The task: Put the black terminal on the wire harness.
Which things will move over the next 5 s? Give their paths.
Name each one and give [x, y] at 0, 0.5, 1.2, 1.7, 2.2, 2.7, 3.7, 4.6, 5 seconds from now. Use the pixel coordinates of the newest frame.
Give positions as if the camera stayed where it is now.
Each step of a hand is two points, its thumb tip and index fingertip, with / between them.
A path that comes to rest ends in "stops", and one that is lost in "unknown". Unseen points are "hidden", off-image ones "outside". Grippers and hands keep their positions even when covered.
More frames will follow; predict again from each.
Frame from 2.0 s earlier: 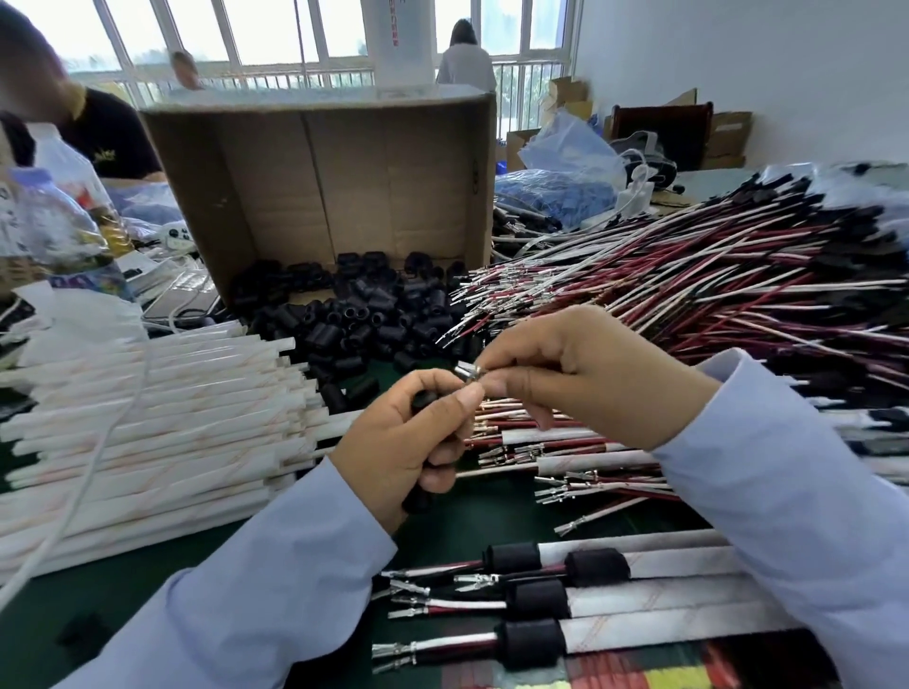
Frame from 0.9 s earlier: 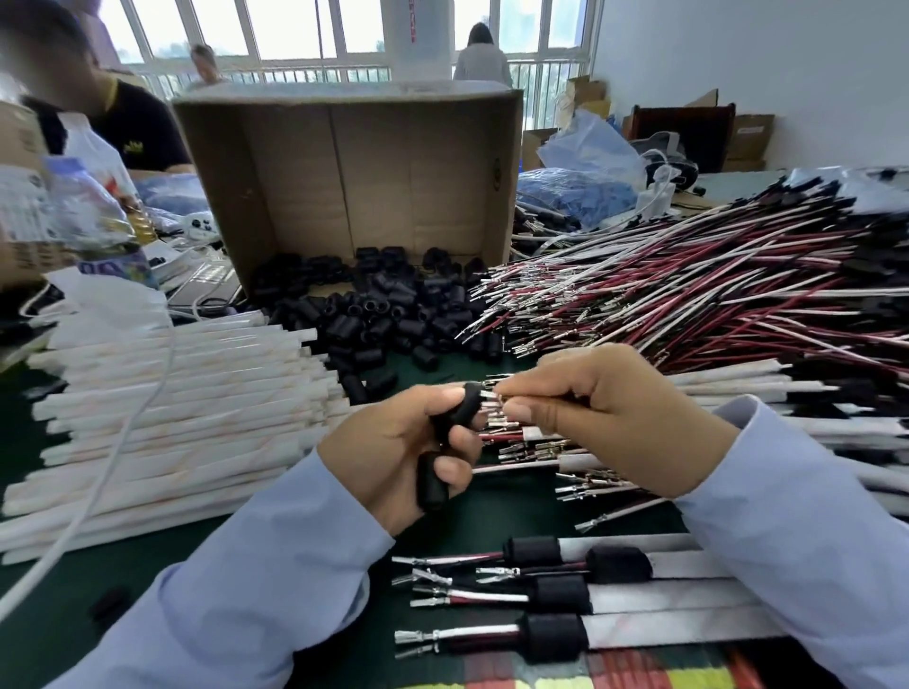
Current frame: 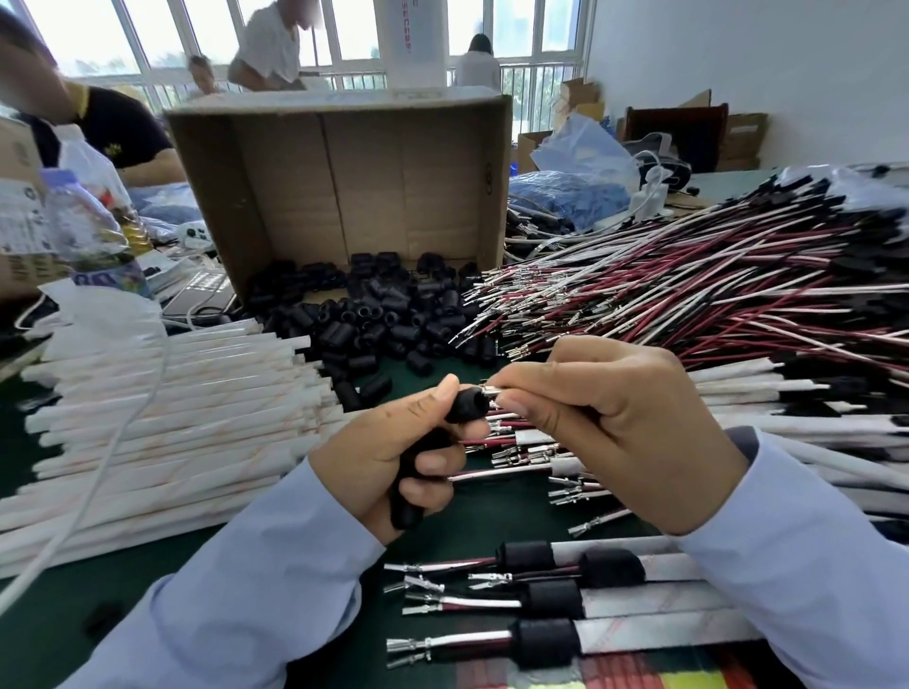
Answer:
black cylindrical terminal: [469, 405] [473, 400] [505, 451] [620, 494] [622, 588] stops
black cylindrical terminal: hidden hidden hidden hidden hidden [471, 446] [452, 420] [465, 428] [456, 418]
white-sleeved wire harness: [682, 433] [683, 420] [678, 469] [687, 505] [692, 592] stops
white-sleeved wire harness: hidden hidden hidden hidden [745, 478] [710, 435] [689, 460] [690, 461] [686, 474]
left hand: [456, 385]/[487, 411] [454, 393]/[490, 404] [548, 479]/[524, 453] [542, 510]/[518, 503] [474, 523]/[465, 500] [504, 471]/[502, 453] [450, 376]/[473, 426] [475, 400]/[483, 437] [509, 437]/[488, 414]
right hand: [511, 385]/[489, 381] [505, 387]/[490, 381] [446, 501]/[447, 387] [549, 543]/[561, 511] [634, 483]/[648, 475] [539, 415]/[571, 446] [526, 409]/[510, 422] [516, 413]/[499, 411] [488, 450]/[486, 447]

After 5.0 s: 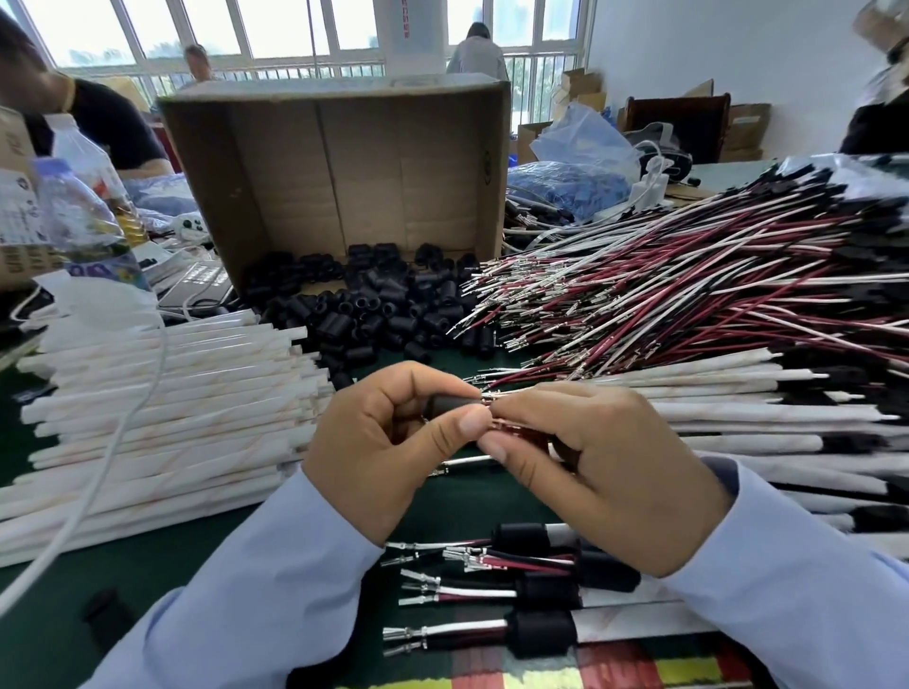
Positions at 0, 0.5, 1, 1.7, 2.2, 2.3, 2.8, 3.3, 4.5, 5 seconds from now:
black cylindrical terminal: [452, 406] [508, 442] [589, 477] [588, 506] [588, 506] [588, 506] [585, 540] [521, 563] stops
black cylindrical terminal: hidden hidden hidden hidden hidden hidden hidden [485, 433] [505, 434] [527, 461]
white-sleeved wire harness: [682, 462] [686, 464] [670, 482] [683, 510] [683, 510] [683, 510] [692, 531] [625, 545] stops
white-sleeved wire harness: hidden hidden hidden [742, 467] [751, 444] [761, 446] [759, 458] [745, 426] [723, 463] [716, 480]
left hand: [504, 425]/[484, 403] [519, 465]/[506, 423] [487, 470]/[452, 504] [406, 530]/[407, 508] [591, 476]/[560, 496] [584, 500]/[553, 502] [576, 525]/[545, 544] [498, 394]/[516, 431] [492, 444]/[521, 426] [554, 484]/[538, 448]
right hand: [484, 438]/[481, 436] [494, 461]/[477, 395] [525, 492]/[575, 500] [630, 493]/[679, 480] [625, 413]/[639, 420] [612, 422]/[621, 444] [617, 490]/[641, 460] [562, 387]/[570, 412] [540, 432]/[520, 434] [503, 543]/[484, 381]

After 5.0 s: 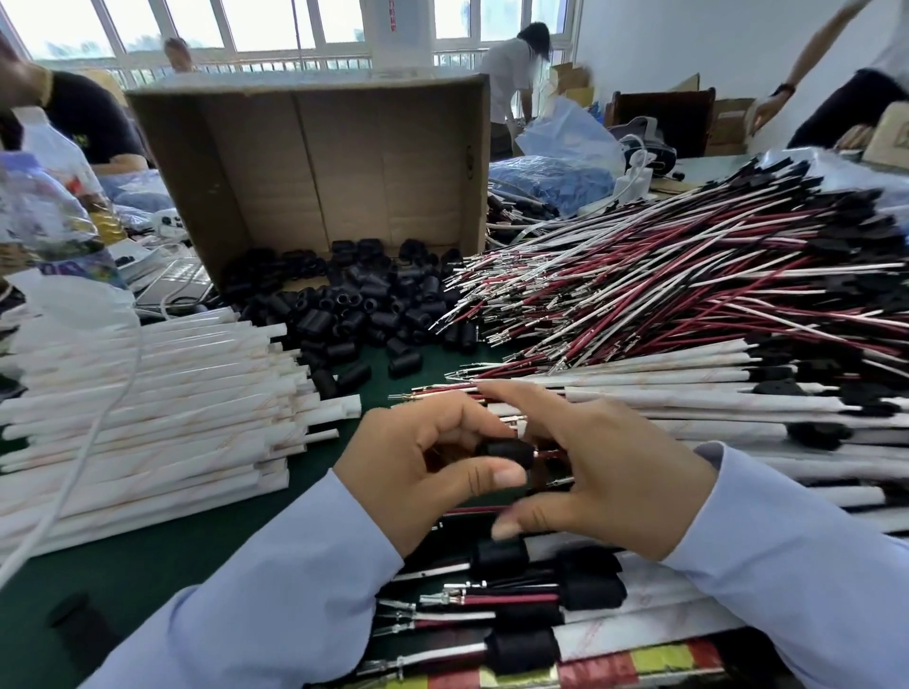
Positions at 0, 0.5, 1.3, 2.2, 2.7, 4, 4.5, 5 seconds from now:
black cylindrical terminal: [504, 455] [577, 442] [556, 540] stops
black cylindrical terminal: hidden hidden hidden [459, 428] [464, 453] [537, 509] stops
white-sleeved wire harness: [682, 469] [652, 460] [616, 528] stops
white-sleeved wire harness: hidden hidden [706, 413] [676, 453] [673, 480] [637, 500] [616, 497] [616, 497]
white-sleeved wire harness: hidden hidden hidden hidden hidden [706, 462] [692, 405] [659, 412]
left hand: [529, 476]/[515, 441] [498, 414]/[469, 492] [428, 334]/[426, 345] [462, 447]/[475, 416] [465, 456]/[484, 442] [463, 501]/[436, 518] [407, 366]/[369, 331] [412, 288]/[422, 290]
right hand: [480, 536]/[462, 375] [520, 480]/[527, 446] [582, 389]/[577, 404] [510, 419]/[489, 425] [522, 450]/[524, 478] [572, 467]/[589, 460] [555, 370]/[544, 381] [518, 374]/[525, 400]

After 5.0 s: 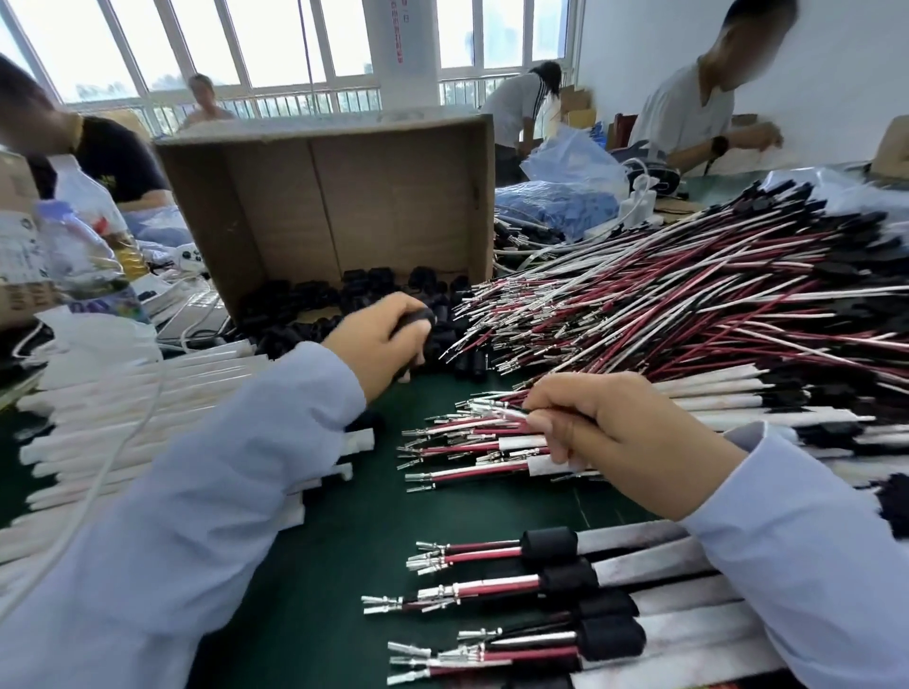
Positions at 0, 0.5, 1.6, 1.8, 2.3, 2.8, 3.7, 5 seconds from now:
black cylindrical terminal: [415, 318] [454, 417] [454, 439] [453, 447] [469, 473] [507, 485] [556, 521] [556, 521]
black cylindrical terminal: hidden [421, 468] [412, 484] [406, 488] hidden hidden hidden hidden
white-sleeved wire harness: [668, 448] [679, 466] [670, 488] [657, 491] [646, 508] [654, 504] [650, 524] [599, 518]
white-sleeved wire harness: hidden hidden hidden hidden hidden hidden [703, 458] [684, 467]
left hand: [421, 322]/[432, 323] [446, 416]/[481, 420] [448, 436]/[451, 438] [453, 438]/[445, 443] [475, 480]/[462, 464] [525, 497]/[516, 479] [487, 537]/[483, 524] [443, 491]/[466, 458]
right hand: [527, 409]/[534, 435] [523, 436]/[497, 422] [521, 438]/[488, 423] [520, 443]/[493, 434] [507, 469]/[492, 484] [497, 533]/[501, 468] [598, 464]/[636, 487] [535, 438]/[528, 451]

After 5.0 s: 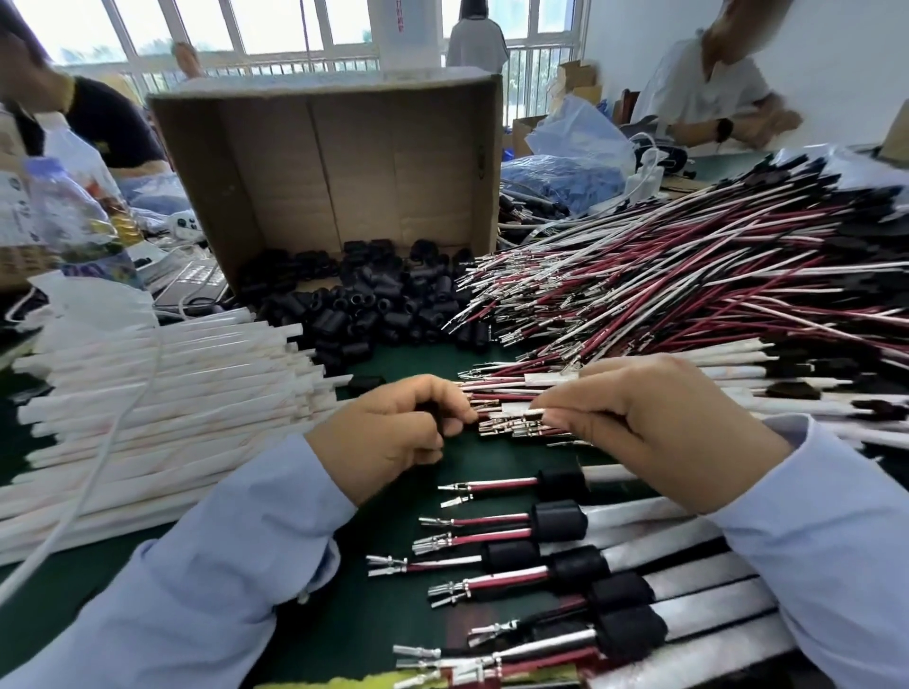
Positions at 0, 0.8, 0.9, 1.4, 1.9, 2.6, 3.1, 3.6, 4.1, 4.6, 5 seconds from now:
black cylindrical terminal: hidden [447, 407] [448, 397] [474, 427] [471, 427] [583, 453] [563, 464] [539, 496] stops
black cylindrical terminal: [365, 385] [365, 385] [365, 385] [365, 385] [365, 385] [365, 385] [365, 385] [395, 382] [434, 378] [486, 373] [498, 385]
white-sleeved wire harness: [689, 433] [691, 434] [691, 436] [687, 436] [697, 437] [658, 455] [611, 465] [619, 499] stops
white-sleeved wire harness: hidden hidden hidden hidden hidden hidden hidden [691, 432] [750, 448] [738, 393] [726, 421]
left hand: [448, 455]/[471, 423] [486, 411]/[485, 411] [489, 415]/[483, 410] [496, 445]/[504, 433] [494, 428]/[489, 435] [496, 421]/[432, 462] [492, 422]/[452, 476] [410, 379]/[395, 388] [392, 378]/[384, 371] [471, 364]/[502, 350] [481, 390]/[521, 368]
right hand: [542, 402]/[534, 416] [529, 410]/[499, 402] [528, 407]/[493, 391] [518, 411]/[494, 418] [522, 420]/[518, 434] [532, 456]/[579, 479] [517, 486]/[577, 480] [577, 438]/[598, 440] [624, 434]/[627, 416] [591, 336]/[567, 347] [561, 383]/[537, 358]

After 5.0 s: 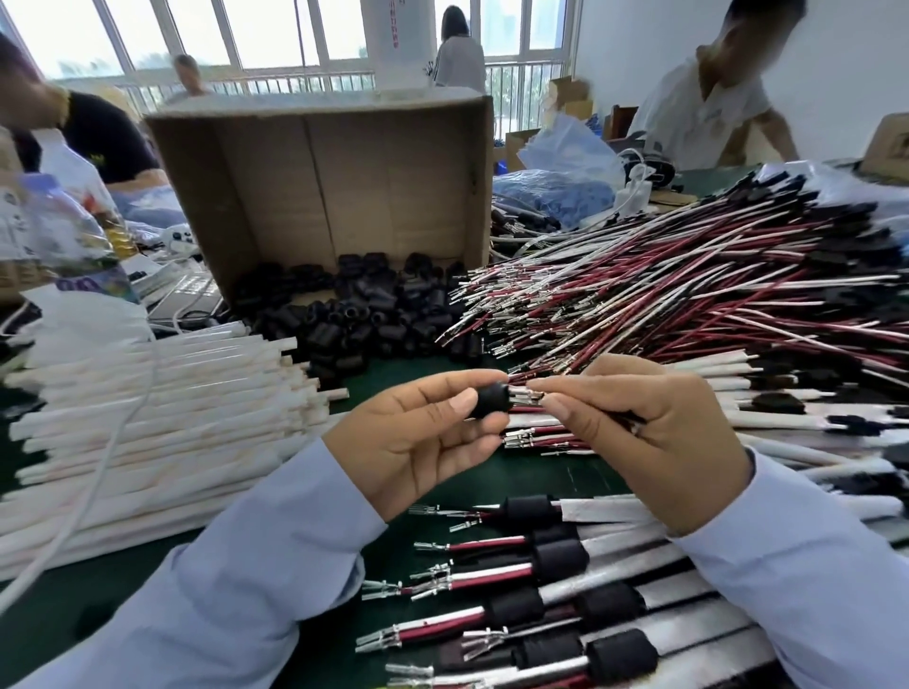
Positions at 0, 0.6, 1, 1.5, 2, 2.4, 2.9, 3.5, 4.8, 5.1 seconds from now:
black cylindrical terminal: [489, 399] [476, 408] [483, 425] [477, 425] [491, 428] [543, 473] [527, 512] [506, 522] stops
black cylindrical terminal: hidden hidden hidden hidden hidden hidden hidden [397, 311] [421, 432] [414, 453]
white-sleeved wire harness: [710, 433] [705, 437] [699, 442] [705, 444] [703, 462] [670, 485] [616, 506] [604, 512] stops
left hand: [472, 404]/[511, 382] [497, 417]/[489, 397] [502, 448]/[496, 418] [490, 437]/[490, 412] [492, 434]/[498, 409] [542, 455]/[500, 478] [526, 518]/[534, 481] [424, 323]/[410, 298] [449, 456]/[453, 427] [440, 448]/[460, 439]
right hand: [550, 396]/[526, 372] [540, 405]/[514, 376] [532, 413]/[508, 396] [529, 421]/[524, 438] [525, 432]/[510, 432] [499, 485]/[531, 473] [528, 407]/[542, 394] [574, 399]/[581, 424] [540, 387]/[522, 389] [524, 405]/[513, 413]

